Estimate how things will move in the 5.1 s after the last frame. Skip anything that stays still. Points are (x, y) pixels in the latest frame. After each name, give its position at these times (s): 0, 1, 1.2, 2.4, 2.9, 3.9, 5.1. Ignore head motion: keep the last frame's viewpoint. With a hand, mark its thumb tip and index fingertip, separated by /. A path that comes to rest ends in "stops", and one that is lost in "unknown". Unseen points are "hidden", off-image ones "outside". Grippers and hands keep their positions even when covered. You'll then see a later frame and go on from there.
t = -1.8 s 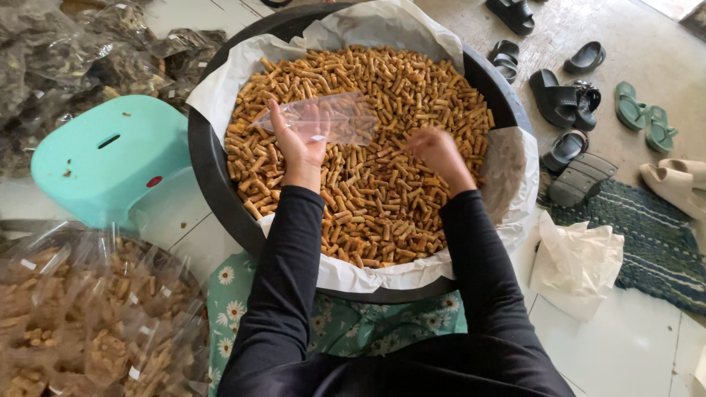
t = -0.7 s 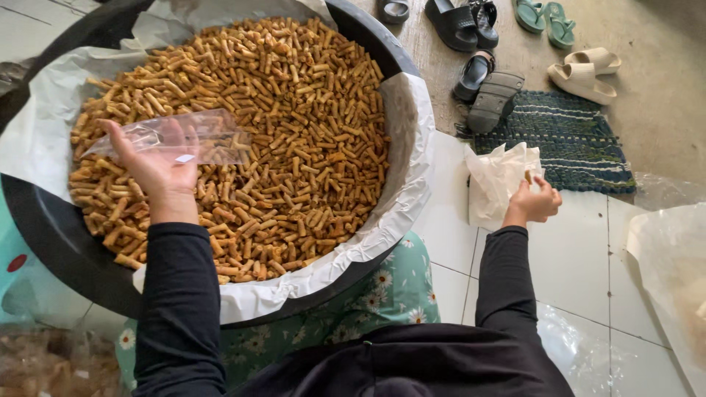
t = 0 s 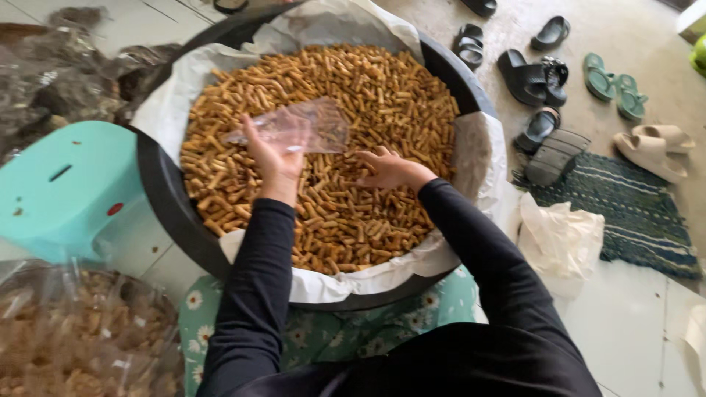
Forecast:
small clear plastic bag: (296, 127) (353, 120) (353, 118) (350, 125) (353, 112) (347, 123) (321, 112)
handful of fried snack sticks: hidden (407, 187) (448, 106) (343, 130) (337, 136) (345, 129) (312, 121)
left hand: (242, 113)/(271, 108) (297, 121)/(312, 125) (298, 124)/(312, 127) (286, 119)/(334, 94) (288, 124)/(331, 128) (312, 101)/(335, 101) (296, 100)/(304, 91)
right hand: (351, 184)/(350, 145) (409, 204)/(396, 194) (424, 120)/(429, 104) (397, 264)/(367, 235) (413, 215)/(400, 210) (413, 132)/(420, 104) (409, 145)/(415, 129)

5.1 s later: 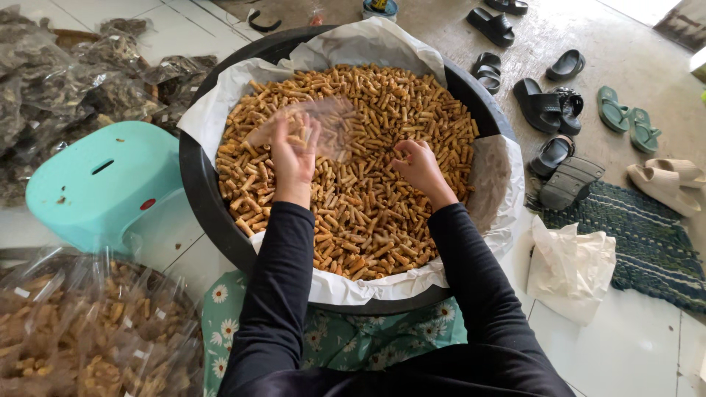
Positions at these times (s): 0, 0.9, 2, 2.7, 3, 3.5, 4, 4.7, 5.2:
small clear plastic bag: (306, 126) outside hidden hidden hidden hidden hidden hidden hidden
stack of clear plastic bags: hidden hidden hidden outside outside outside outside (396, 361) (356, 378)
handful of fried snack sticks: (296, 135) outside hidden hidden hidden hidden hidden hidden hidden
left hand: (280, 114)/(291, 107) outside outside outside outside outside outside (352, 348)/(360, 324) (319, 338)/(323, 332)
right hand: (390, 161)/(396, 146) (374, 171)/(375, 156) (652, 297)/(670, 276) outside outside outside outside (606, 339)/(611, 330) (470, 236)/(474, 225)

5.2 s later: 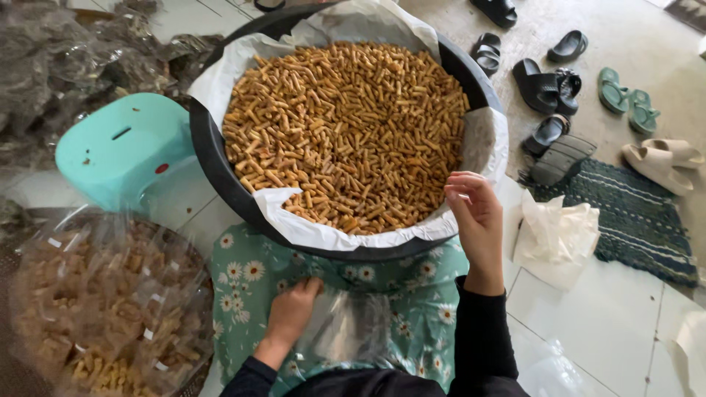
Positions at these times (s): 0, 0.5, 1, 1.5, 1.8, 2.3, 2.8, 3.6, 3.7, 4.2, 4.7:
stack of clear plastic bags: (347, 325) (339, 305) (346, 290) stops
small clear plastic bag: hidden hidden (342, 90) (360, 88) (386, 99) (387, 86) (398, 97) (322, 109) (332, 113) (344, 120) (349, 124)
left hand: (315, 289)/(319, 284) (321, 243)/(328, 205) (337, 69)/(322, 74) (363, 106)/(346, 74) (384, 132)/(370, 91) (370, 107)/(367, 109) (398, 119)/(402, 107) (280, 85)/(291, 90) (290, 92)/(301, 98) (304, 96)/(315, 98) (309, 96)/(320, 97)
right hand: (450, 192)/(453, 182) (437, 115)/(439, 107) (371, 131)/(362, 115) (387, 136)/(379, 96) (386, 123)/(386, 86) (375, 116)/(381, 81) (380, 112)/(385, 82) (431, 95)/(431, 82) (439, 90)/(457, 79) (440, 81)/(445, 90) (431, 65)/(448, 75)

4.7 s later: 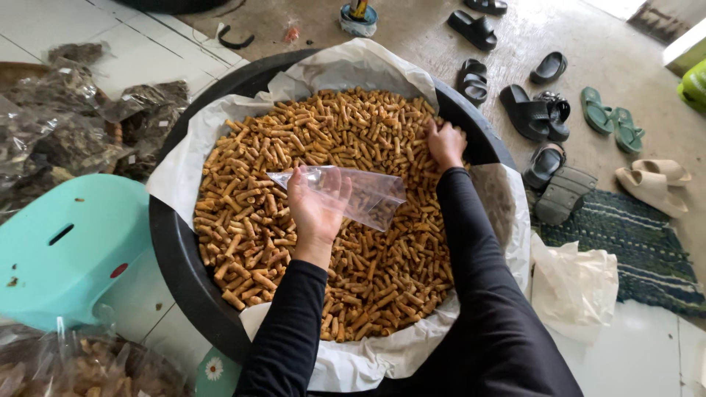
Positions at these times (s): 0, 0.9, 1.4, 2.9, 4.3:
small clear plastic bag: (345, 194) (344, 180) (343, 177) (342, 167) (338, 182)
handful of fried snack sticks: hidden (404, 160) (415, 160) (324, 188) (324, 185)
left hand: (297, 171)/(307, 162) (295, 175)/(305, 167) (288, 183)/(310, 173) (284, 187)/(312, 171) (299, 165)/(309, 163)
right hand: (426, 112)/(443, 119) (389, 172)/(406, 146) (405, 153)/(408, 146) (398, 202)/(400, 198) (401, 178)/(402, 169)

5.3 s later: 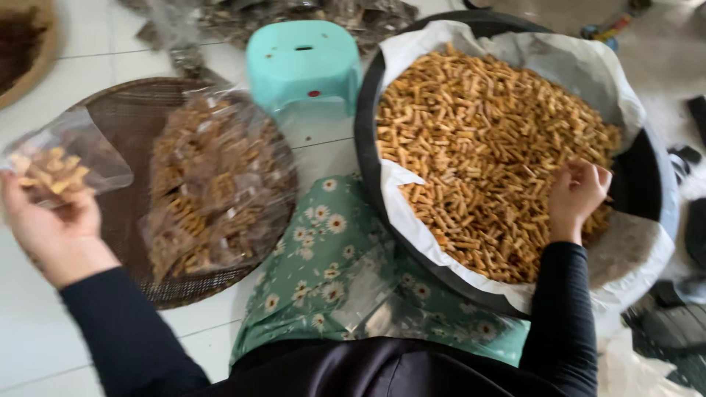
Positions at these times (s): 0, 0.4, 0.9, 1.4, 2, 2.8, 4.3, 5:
small clear plastic bag: (66, 162) (159, 218) (170, 197) hidden hidden hidden hidden hidden
small clear plastic bag: hidden hidden hidden hidden hidden (522, 108) (543, 164) (500, 132)
handful of fried snack sticks: (53, 173) (150, 207) (165, 195) hidden hidden hidden hidden hidden
left hand: (8, 158)/(17, 144) (144, 200)/(151, 205) (283, 240)/(291, 230) (423, 332)/(425, 326) (347, 275)/(359, 255) (528, 99)/(499, 92) (551, 162)/(546, 143) (466, 97)/(465, 105)
right hand: (569, 168)/(570, 164) (552, 173)/(553, 173) (552, 177)/(557, 176) (548, 173)/(550, 172) (541, 176)/(547, 173) (576, 168)/(580, 157) (522, 164)/(539, 138) (553, 199)/(588, 201)

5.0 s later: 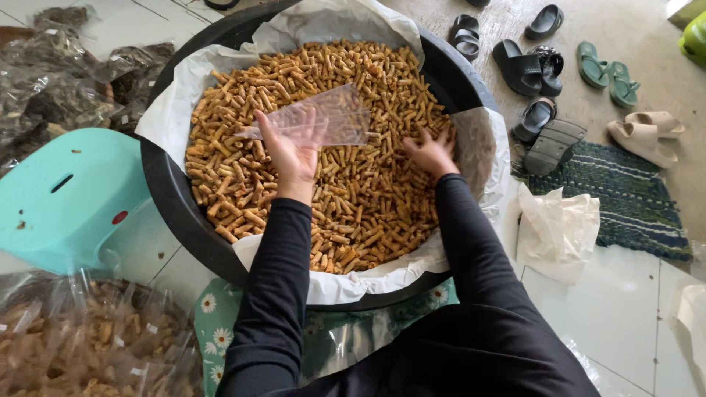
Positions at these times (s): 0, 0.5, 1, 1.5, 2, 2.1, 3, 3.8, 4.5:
small clear plastic bag: (314, 119) (332, 123) (335, 121) (330, 117) (323, 108) (324, 109) (319, 108) (318, 128) (305, 121)
handful of fried snack sticks: hidden hidden (370, 196) (403, 62) (312, 127) (312, 124) (300, 131) (303, 128) (298, 127)
left hand: (256, 117)/(268, 113) (278, 123)/(289, 124) (278, 128)/(293, 133) (274, 129)/(297, 133) (262, 130)/(297, 110) (259, 127)/(297, 105) (254, 130)/(296, 132) (258, 128)/(288, 116) (275, 115)/(285, 106)
right hand: (397, 137)/(422, 118) (371, 186)/(389, 149) (382, 218)/(363, 193) (385, 73)/(389, 57) (373, 102)/(377, 88) (361, 143)/(362, 124) (376, 214)/(361, 208) (392, 69)/(390, 67) (364, 119)/(363, 120)

